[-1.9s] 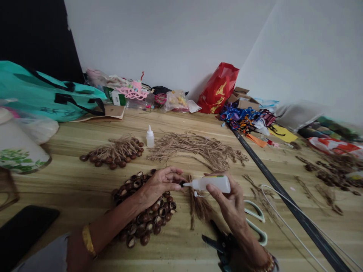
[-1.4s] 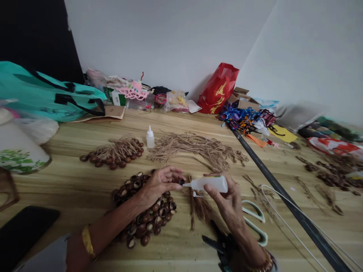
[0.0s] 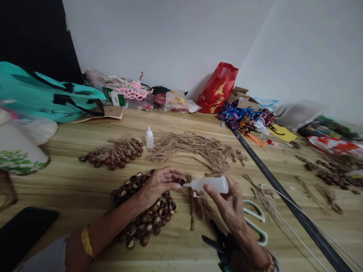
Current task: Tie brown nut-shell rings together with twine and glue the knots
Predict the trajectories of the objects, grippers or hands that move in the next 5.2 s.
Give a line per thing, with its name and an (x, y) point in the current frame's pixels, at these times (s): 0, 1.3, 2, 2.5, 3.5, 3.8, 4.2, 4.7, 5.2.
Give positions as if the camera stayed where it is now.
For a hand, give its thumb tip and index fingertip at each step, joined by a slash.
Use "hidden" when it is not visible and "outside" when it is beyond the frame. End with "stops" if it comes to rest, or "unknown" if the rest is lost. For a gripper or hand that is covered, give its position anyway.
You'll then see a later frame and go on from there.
large translucent glue bottle: (209, 184) (210, 184) (209, 183) (210, 184) (211, 184) (219, 177) (210, 176) (194, 188) (184, 216)
brown nut-shell ring: (181, 182) (183, 181) (181, 182) (184, 186) (184, 186) (182, 184) (179, 178) (177, 178) (175, 172)
left hand: (183, 187)/(184, 175) (181, 187)/(185, 178) (181, 186)/(183, 178) (183, 190)/(185, 177) (183, 189)/(184, 174) (183, 189)/(184, 174) (180, 183)/(180, 175) (176, 178)/(177, 171) (175, 175)/(175, 168)
right hand: (206, 185)/(208, 180) (207, 185)/(209, 180) (207, 184)/(209, 180) (207, 186)/(208, 180) (208, 185)/(209, 179) (217, 177)/(218, 175) (210, 183)/(209, 174) (194, 199)/(192, 183) unknown

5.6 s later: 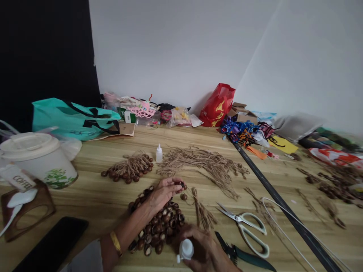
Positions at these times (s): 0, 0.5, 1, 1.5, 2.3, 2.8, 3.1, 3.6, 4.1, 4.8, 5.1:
brown nut-shell ring: (182, 184) (183, 186) (185, 190) (192, 197) (197, 210) (195, 214) (197, 211) (197, 214) (196, 213) (199, 213) (200, 216)
left hand: (182, 188)/(182, 182) (183, 190)/(182, 183) (186, 194)/(187, 189) (193, 201)/(194, 196) (195, 215)/(199, 209) (190, 218)/(196, 213) (195, 216)/(199, 212) (194, 220)/(199, 214) (194, 219)/(198, 213) (197, 220)/(201, 213) (199, 223)/(203, 215)
right hand: (185, 264)/(180, 245) (184, 269)/(177, 244) (211, 219)/(204, 221) (204, 205)/(201, 204) (203, 202)/(200, 203) (204, 203)/(201, 203) (203, 202)/(202, 203) (200, 198)/(201, 199) (206, 200)/(204, 205) stops

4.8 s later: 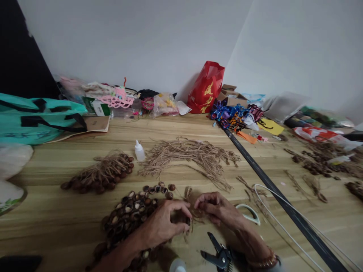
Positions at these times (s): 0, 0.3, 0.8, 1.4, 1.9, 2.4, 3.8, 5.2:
brown nut-shell ring: (188, 221) (190, 224) (191, 229) (189, 231) (190, 222) (189, 213) (189, 215) (190, 217)
small tied bundle of jute twine: (191, 211) (191, 212) (192, 212) (191, 217) (192, 218) (190, 220) (187, 226) (187, 226)
left hand: (187, 230)/(190, 220) (188, 233)/(193, 223) (189, 238)/(196, 229) (187, 242)/(196, 235) (190, 230)/(193, 221) (191, 221)/(192, 213) (192, 223)/(191, 215) (193, 225)/(192, 217)
right hand: (197, 206)/(195, 210) (197, 207)/(195, 211) (196, 207)/(193, 211) (200, 200)/(195, 198) (196, 198)/(195, 203) (191, 205)/(192, 209) (205, 189)/(201, 187) (198, 196)/(203, 208)

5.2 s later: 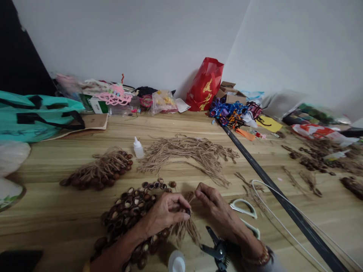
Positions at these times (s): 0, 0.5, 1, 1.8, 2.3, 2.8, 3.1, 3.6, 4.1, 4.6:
brown nut-shell ring: (188, 212) (188, 212) (186, 207) (186, 207) (186, 204) (186, 205) (186, 205) (186, 205) (186, 207) (185, 203)
left hand: (191, 219)/(190, 212) (191, 218)/(190, 211) (189, 212)/(189, 206) (189, 214)/(189, 207) (189, 210)/(187, 206) (190, 212)/(188, 206) (190, 211)/(188, 206) (189, 211)/(188, 206) (190, 212)/(188, 207) (187, 209)/(188, 203)
right hand: (196, 192)/(201, 203) (197, 193)/(198, 202) (212, 177)/(210, 178) (194, 190)/(190, 191) (191, 196)/(187, 198) (190, 194)/(189, 201) (193, 192)/(190, 197) (196, 193)/(190, 182) (219, 175)/(218, 181) (197, 194)/(192, 188)

